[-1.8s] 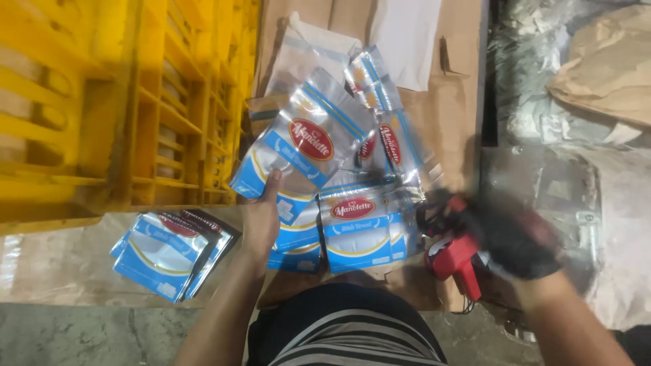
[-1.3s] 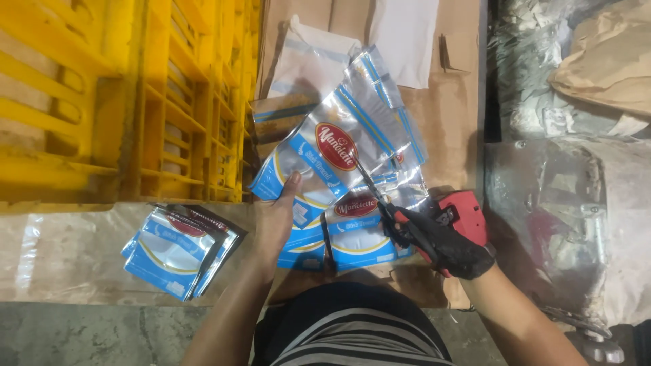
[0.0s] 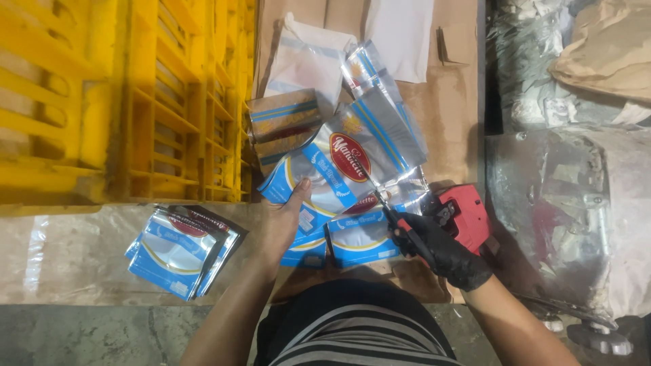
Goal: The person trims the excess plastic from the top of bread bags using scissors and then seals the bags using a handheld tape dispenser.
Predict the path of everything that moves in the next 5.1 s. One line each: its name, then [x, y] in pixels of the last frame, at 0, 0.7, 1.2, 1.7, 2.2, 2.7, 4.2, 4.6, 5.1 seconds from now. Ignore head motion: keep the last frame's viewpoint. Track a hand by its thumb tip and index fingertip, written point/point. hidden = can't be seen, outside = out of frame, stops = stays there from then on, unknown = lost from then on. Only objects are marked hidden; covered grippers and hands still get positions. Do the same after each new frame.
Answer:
red and black scissors: [391, 213] [392, 213] [390, 212] [388, 209] [387, 210] [380, 203] [442, 118] [421, 127] [421, 127]
bunch of blue and silver bread bags: [336, 171] [347, 185] [349, 189] [346, 193] [342, 198] [337, 203] [178, 224] [158, 239] [158, 239]
bunch of blue and silver bread bags: [285, 153] [285, 153] [285, 153] [285, 153] [285, 153] [285, 153] [285, 153] [285, 153] [300, 163]
left hand: [307, 183]/[311, 180] [319, 194]/[322, 188] [321, 198]/[324, 193] [323, 203]/[324, 193] [324, 205]/[325, 194] [323, 209]/[326, 200] [185, 225]/[110, 249] [292, 193]/[275, 169] [284, 159]/[272, 158]
right hand: [394, 229]/[387, 228] [400, 228]/[385, 215] [397, 228]/[388, 222] [399, 227]/[385, 211] [397, 230]/[383, 214] [394, 235]/[384, 216] [439, 132]/[457, 138] [338, 150]/[338, 126] [330, 137]/[331, 116]

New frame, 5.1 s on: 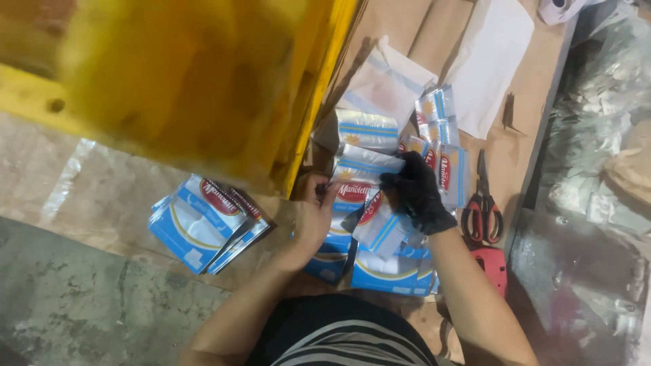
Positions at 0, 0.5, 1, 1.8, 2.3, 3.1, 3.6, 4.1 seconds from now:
bunch of blue and silver bread bags: [352, 195] [363, 184] [373, 180] [372, 175] [382, 166] [416, 141] [496, 214] [402, 279]
left hand: [336, 185]/[325, 180] [342, 166]/[338, 172] [340, 165]/[344, 163] [356, 151]/[352, 146] [350, 146]/[353, 143] [328, 133]/[329, 133] [410, 240]/[373, 144] [377, 269]/[382, 257]
right hand: [384, 177]/[391, 158] [396, 162]/[397, 154] [410, 158]/[417, 150] [392, 158]/[398, 149] [400, 160]/[402, 152] [470, 151]/[482, 151] [542, 225]/[558, 212] [450, 312]/[455, 300]

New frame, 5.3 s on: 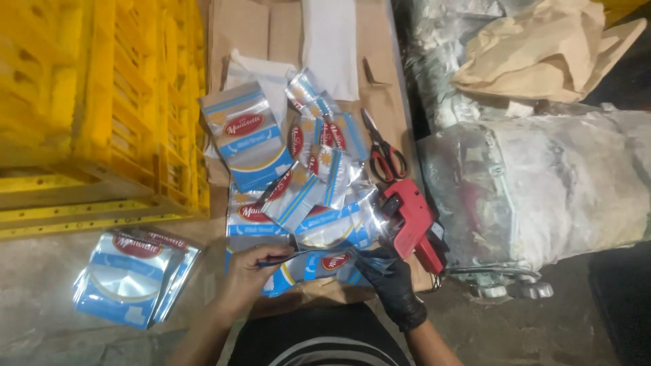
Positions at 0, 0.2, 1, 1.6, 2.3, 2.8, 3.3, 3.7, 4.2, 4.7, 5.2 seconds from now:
red and black scissors: [380, 148] [380, 148] [380, 148] [380, 148] [380, 148] [387, 159] [385, 160] [393, 194] [345, 212] [349, 216] [348, 218]
bunch of blue and silver bread bags: [323, 262] [331, 275] [350, 242] [358, 241] [337, 245] [299, 219] [271, 183] [262, 167] [289, 179] stops
left hand: [286, 262]/[289, 252] [285, 262]/[288, 252] [318, 234]/[320, 216] [313, 235]/[311, 199] [303, 242]/[306, 238] [268, 228]/[270, 227] [243, 204]/[235, 192] [235, 191]/[230, 180] [258, 197]/[256, 191] stops
right hand: [360, 267]/[361, 254] [383, 268]/[386, 249] [390, 244]/[390, 216] [399, 238]/[404, 211] [373, 239]/[371, 220] [384, 172]/[397, 165] [388, 172]/[403, 173] [406, 203]/[397, 200] [366, 220]/[350, 224] stops

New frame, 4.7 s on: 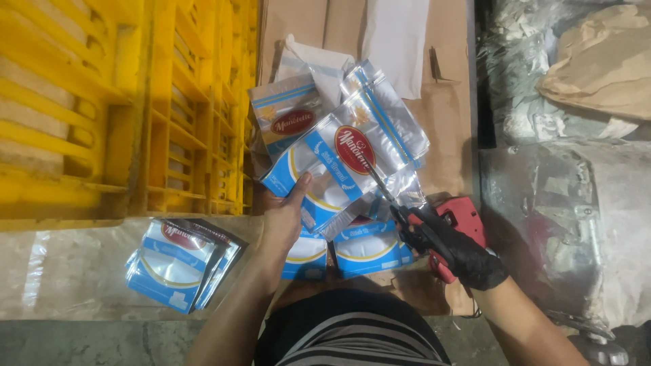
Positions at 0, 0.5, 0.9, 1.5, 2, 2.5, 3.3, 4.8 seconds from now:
bunch of blue and silver bread bags: [341, 164] [341, 164] [348, 168] [352, 177] [355, 185] [356, 198] [354, 201] [357, 210]
left hand: [307, 178]/[307, 169] [308, 178]/[308, 173] [315, 181]/[315, 175] [321, 185]/[315, 177] [328, 192]/[329, 188] [333, 200]/[335, 195] [327, 204]/[328, 193] [357, 194]/[368, 169]
right hand: [414, 218]/[398, 216] [411, 219]/[395, 220] [412, 221]/[396, 219] [408, 235]/[391, 217] [408, 235]/[391, 221] [401, 225]/[394, 210] [414, 233]/[403, 211] [410, 240]/[395, 216]

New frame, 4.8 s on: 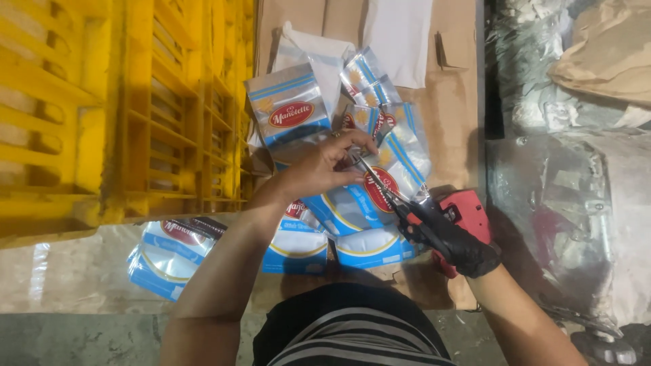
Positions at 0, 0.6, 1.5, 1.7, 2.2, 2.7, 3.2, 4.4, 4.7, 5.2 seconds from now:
red and black scissors: [397, 203] [405, 220] [404, 226] [407, 228] [413, 229] [408, 227] [408, 230] [423, 219] [458, 176] [437, 141]
bunch of blue and silver bread bags: [361, 198] [360, 212] [362, 216] [363, 218] [366, 218] [365, 220] [370, 228] [344, 213] [323, 199] [187, 299]
silver bag top strips: hidden hidden hidden hidden hidden hidden hidden [390, 157] [360, 149] [239, 221]
left hand: [362, 183]/[373, 157] [362, 191]/[383, 160] [366, 202]/[387, 165] [367, 200]/[388, 164] [369, 204]/[392, 163] [370, 206]/[392, 166] [375, 214]/[396, 175] [347, 195]/[360, 152] [328, 191]/[330, 148] [206, 277]/[203, 234]
right hand: [414, 230]/[400, 206] [431, 232]/[417, 228] [421, 245]/[405, 234] [424, 241]/[406, 234] [445, 256]/[426, 239] [437, 268]/[425, 246] [428, 250]/[405, 233] [427, 239]/[415, 227] [454, 182]/[444, 190] [426, 156]/[448, 157]

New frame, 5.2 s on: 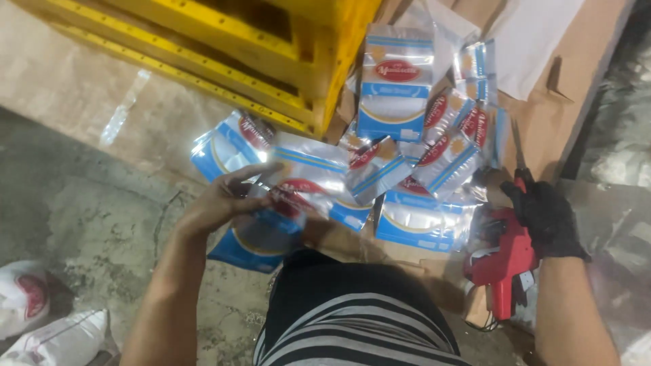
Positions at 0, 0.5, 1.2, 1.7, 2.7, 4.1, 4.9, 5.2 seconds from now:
red and black scissors: [523, 176] [517, 162] stops
bunch of blue and silver bread bags: [273, 216] [330, 235] [250, 184] [225, 160] [260, 161] stops
bunch of blue and silver bread bags: [396, 83] [396, 83] [396, 83] [396, 83] [508, 144] [453, 241] [461, 210] [410, 254]
silver bag top strips: [313, 171] [411, 193] [443, 141] stops
left hand: [270, 208]/[279, 169] [341, 225]/[366, 177] [257, 163]/[260, 149] [277, 163]/[269, 149] [443, 148]/[474, 131] [366, 148]/[372, 128] [409, 208]/[412, 201] [379, 232]/[385, 229]
right hand: [502, 186]/[521, 197] [503, 176]/[518, 169] [485, 193]/[499, 182] [421, 179]/[437, 152] [508, 142]/[510, 126] [473, 251]/[482, 231] [505, 238]/[543, 221] [441, 287]/[448, 269]

